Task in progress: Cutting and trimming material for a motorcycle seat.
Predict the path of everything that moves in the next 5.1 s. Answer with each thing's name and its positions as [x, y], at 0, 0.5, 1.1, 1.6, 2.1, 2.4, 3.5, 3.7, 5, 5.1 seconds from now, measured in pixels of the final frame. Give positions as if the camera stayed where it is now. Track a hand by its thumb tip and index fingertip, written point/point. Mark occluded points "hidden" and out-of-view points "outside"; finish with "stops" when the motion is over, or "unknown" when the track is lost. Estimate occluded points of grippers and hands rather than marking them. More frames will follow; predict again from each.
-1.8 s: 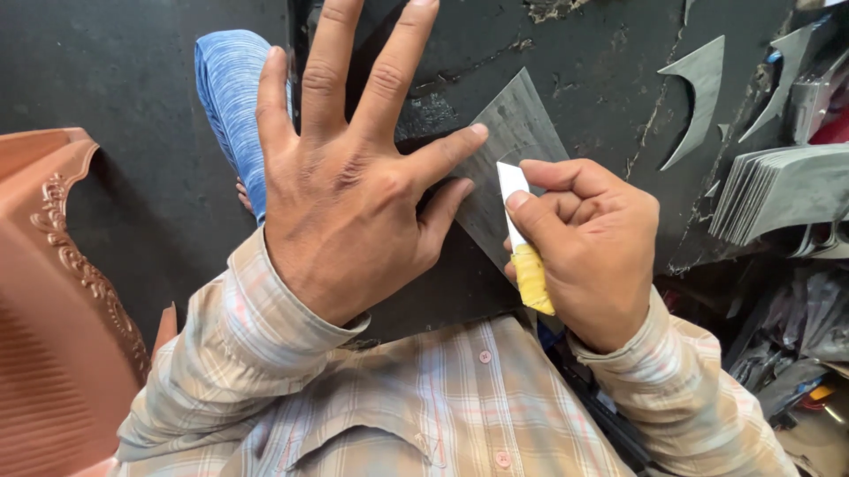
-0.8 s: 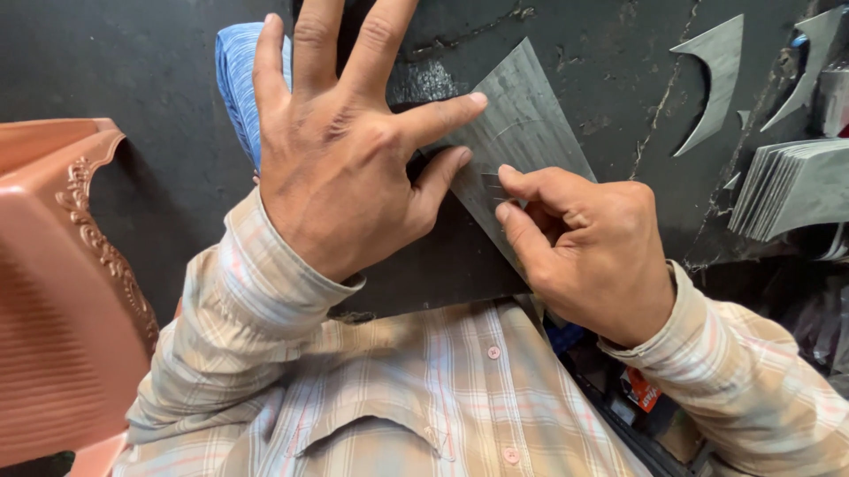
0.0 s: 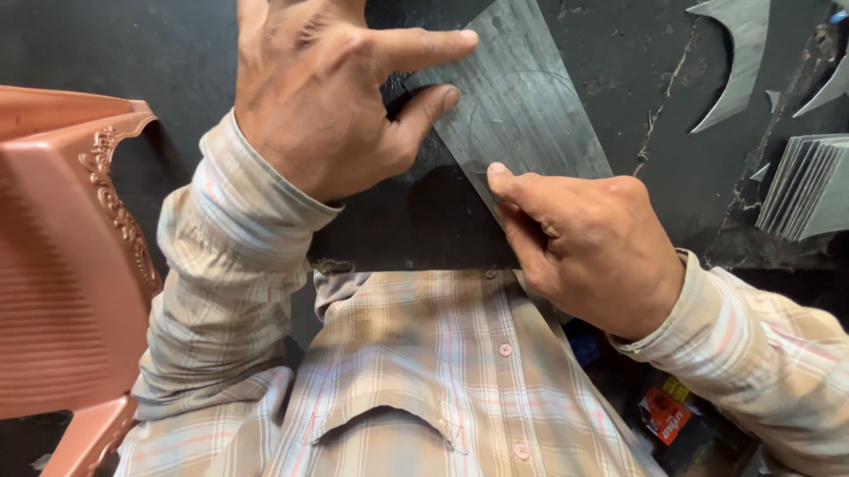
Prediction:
grey wood-grain sheet strip: [528, 156] [538, 161] [540, 235] [574, 246] [554, 263] [562, 230] [590, 222] [587, 219] [608, 241] [605, 246]
left hand: [439, 99]/[449, 46] [432, 93]/[441, 40] [440, 166]/[435, 130] [502, 241]/[511, 248] [497, 257]/[514, 267] [485, 222]/[489, 243] [524, 224]/[525, 242] [524, 221]/[526, 239] [501, 252]/[509, 240] [501, 250]/[510, 239]
right hand: [496, 204]/[495, 186] [507, 229]/[497, 203] [569, 176]/[598, 131] [595, 216]/[563, 193] [564, 230]/[530, 213] [531, 267]/[610, 190] [542, 239]/[588, 172] [539, 233]/[574, 174] [541, 258]/[574, 198] [539, 256]/[568, 201]

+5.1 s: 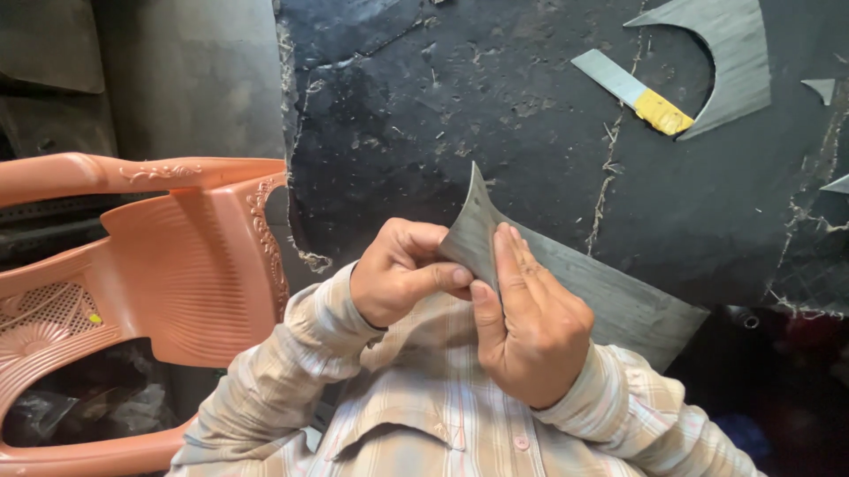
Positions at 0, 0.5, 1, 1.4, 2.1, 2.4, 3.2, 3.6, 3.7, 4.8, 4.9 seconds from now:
grey wood-grain sheet strip: [570, 276] [575, 284] [579, 289] [566, 275] [507, 336] [517, 345] [510, 358] [498, 369] [496, 370] [516, 409] [517, 409]
left hand: [461, 275]/[479, 265] [456, 287]/[477, 287] [472, 294]/[486, 294] [453, 266]/[472, 272] [457, 381]/[484, 256] [469, 381]/[467, 276] [449, 392]/[505, 286] [432, 425]/[497, 310] [433, 414]/[507, 301] [479, 423]/[493, 369] [482, 412]/[489, 366]
right hand: [479, 280]/[507, 228] [459, 304]/[512, 247] [483, 295]/[513, 247] [482, 292]/[524, 230] [487, 312]/[468, 254] [492, 326]/[478, 280] [504, 347]/[520, 322] [491, 361]/[482, 319] [495, 357]/[472, 307] [505, 384]/[484, 359] [506, 383]/[480, 354]

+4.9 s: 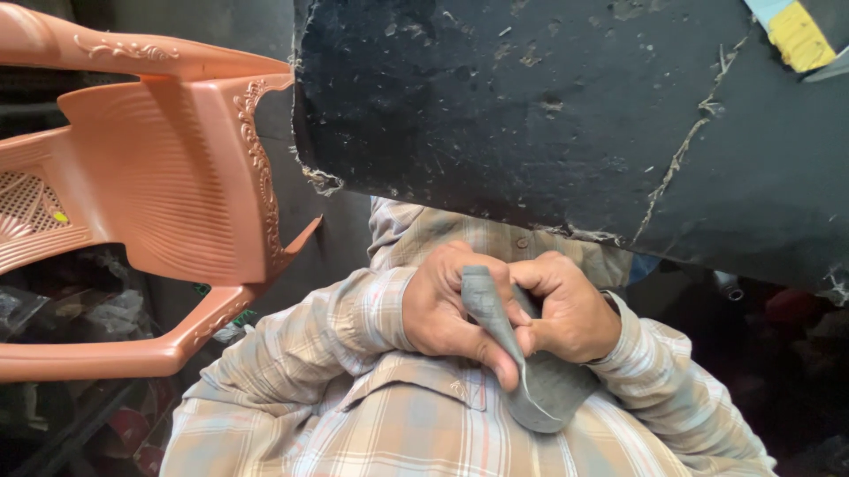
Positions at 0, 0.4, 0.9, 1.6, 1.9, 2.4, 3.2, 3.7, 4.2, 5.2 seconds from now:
grey wood-grain sheet strip: [533, 378] [537, 374] [527, 378] [529, 409] [522, 406] [540, 414] [511, 387] [507, 283] [502, 311] [503, 317]
left hand: [498, 377]/[509, 330] [458, 366]/[538, 302] [484, 390]/[572, 312] [473, 419]/[576, 369] [474, 416]/[561, 365] [484, 432]/[566, 378] [505, 376]/[544, 352] [497, 336]/[492, 203] [500, 341]/[475, 266] [499, 327]/[504, 295]
right hand: [528, 351]/[492, 313] [543, 353]/[575, 312] [538, 362]/[523, 319] [578, 416]/[499, 328] [585, 408]/[507, 326] [586, 412]/[509, 337] [543, 393]/[535, 324] [519, 278]/[546, 221] [503, 306]/[507, 253] [510, 318]/[518, 291]

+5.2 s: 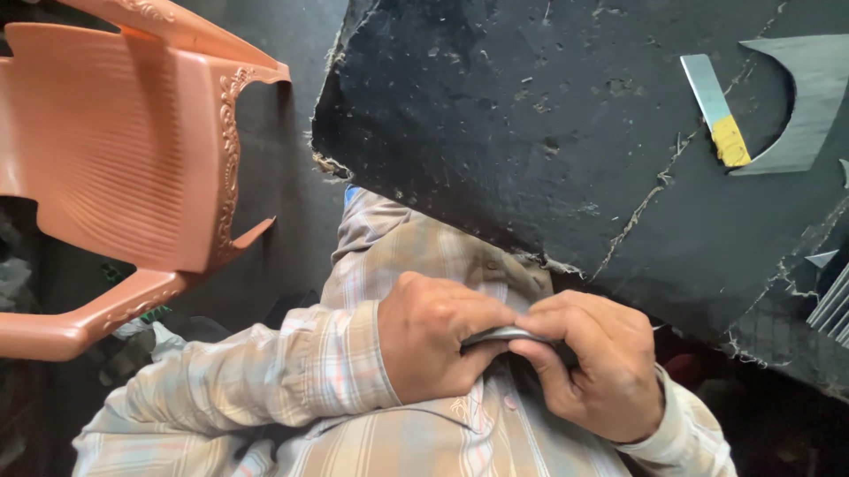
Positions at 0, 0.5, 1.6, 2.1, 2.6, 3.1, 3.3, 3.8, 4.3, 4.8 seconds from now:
grey wood-grain sheet strip: [511, 338] [519, 315] [519, 322] [541, 330] [534, 318] [575, 221] [596, 229] [540, 301] [555, 301] [559, 295]
blade with yellow taped handle: [716, 111] [716, 111] [716, 111] [716, 111] [716, 111] [716, 111] [716, 111] [716, 172] [629, 274] [636, 272]
left hand: [506, 347]/[518, 317] [498, 334]/[519, 284] [515, 327]/[523, 297] [521, 341]/[531, 321] [525, 316]/[541, 294] [607, 272]/[609, 170] [591, 256]/[581, 145] [530, 276]/[544, 254] [552, 284]/[571, 273] [566, 286]/[577, 275]
right hand: [513, 339]/[528, 315] [531, 317]/[547, 292] [518, 312]/[533, 291] [529, 330]/[545, 312] [542, 316]/[550, 303] [641, 236]/[643, 232] [694, 199]/[687, 191] [717, 195]/[741, 181] [622, 272]/[642, 266] [589, 279]/[638, 259]

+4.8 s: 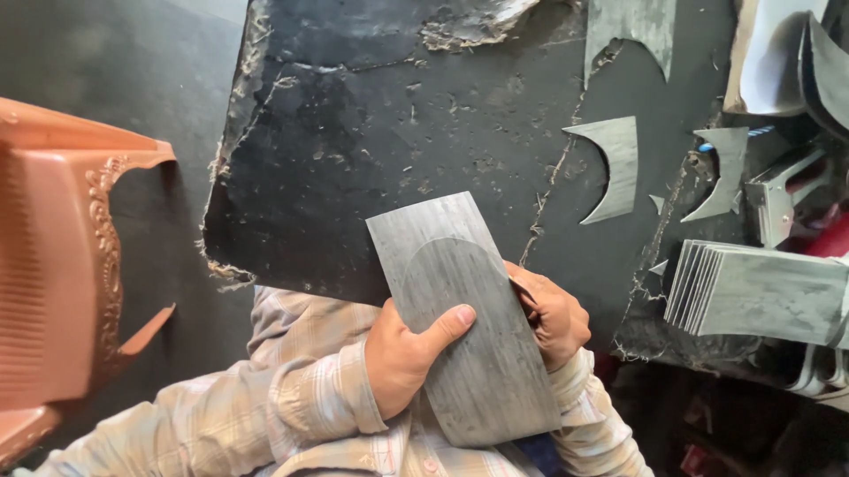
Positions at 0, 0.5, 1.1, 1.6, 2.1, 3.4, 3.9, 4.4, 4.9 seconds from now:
grey wood-grain sheet strip: [464, 322] [466, 317] [467, 322] [473, 324] [477, 318] [470, 327] [479, 342] [466, 279] [470, 315]
blade with yellow taped handle: [520, 289] [519, 274] [510, 263] [518, 269] [538, 271] hidden [530, 234] [688, 171] [679, 94]
left hand: [468, 313]/[476, 300] [468, 312]/[482, 290] [469, 323]/[490, 300] [469, 329]/[496, 297] [477, 321]/[495, 303] [465, 333]/[497, 284] [474, 348]/[509, 283] [462, 270]/[474, 239] [450, 217]/[395, 222]
right hand: [486, 303]/[519, 277] [491, 288]/[515, 261] [496, 280]/[515, 266] [494, 276]/[515, 259] [512, 278]/[536, 265] [568, 264]/[561, 257] [515, 252]/[522, 241] [663, 209]/[702, 192] [463, 264]/[466, 254]

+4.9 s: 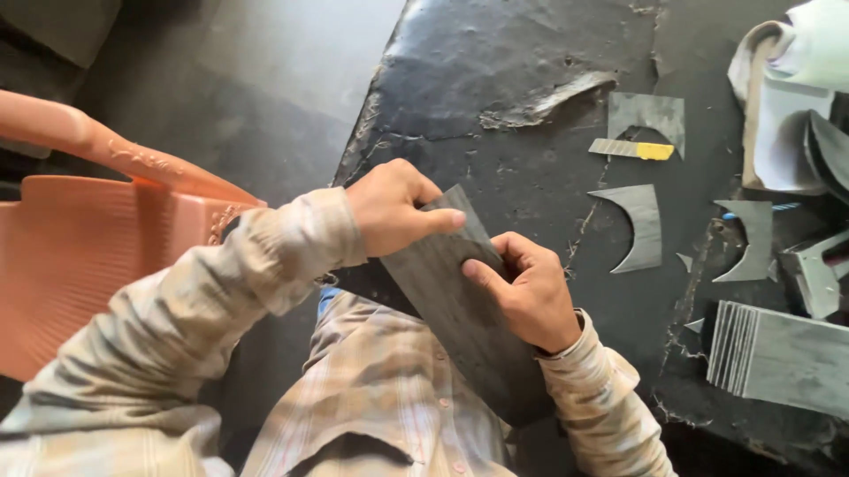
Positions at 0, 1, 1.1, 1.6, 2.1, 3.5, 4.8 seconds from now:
grey wood-grain sheet strip: [471, 311] [516, 306] [515, 308] [514, 311] [501, 322] [355, 94] [451, 335]
blade with yellow taped handle: [631, 150] [631, 150] [631, 150] [631, 150] [631, 150] [631, 150] [585, 332]
left hand: [456, 223]/[417, 232] [476, 213]/[466, 228] [478, 203]/[473, 219] [488, 200]/[479, 211] [481, 194]/[464, 203] outside [475, 327]/[444, 325]
right hand: [467, 273]/[470, 267] [520, 239]/[522, 230] [502, 243]/[506, 227] [515, 227]/[525, 216] [473, 240]/[480, 236] [543, 170]/[538, 144] [595, 342]/[596, 338]

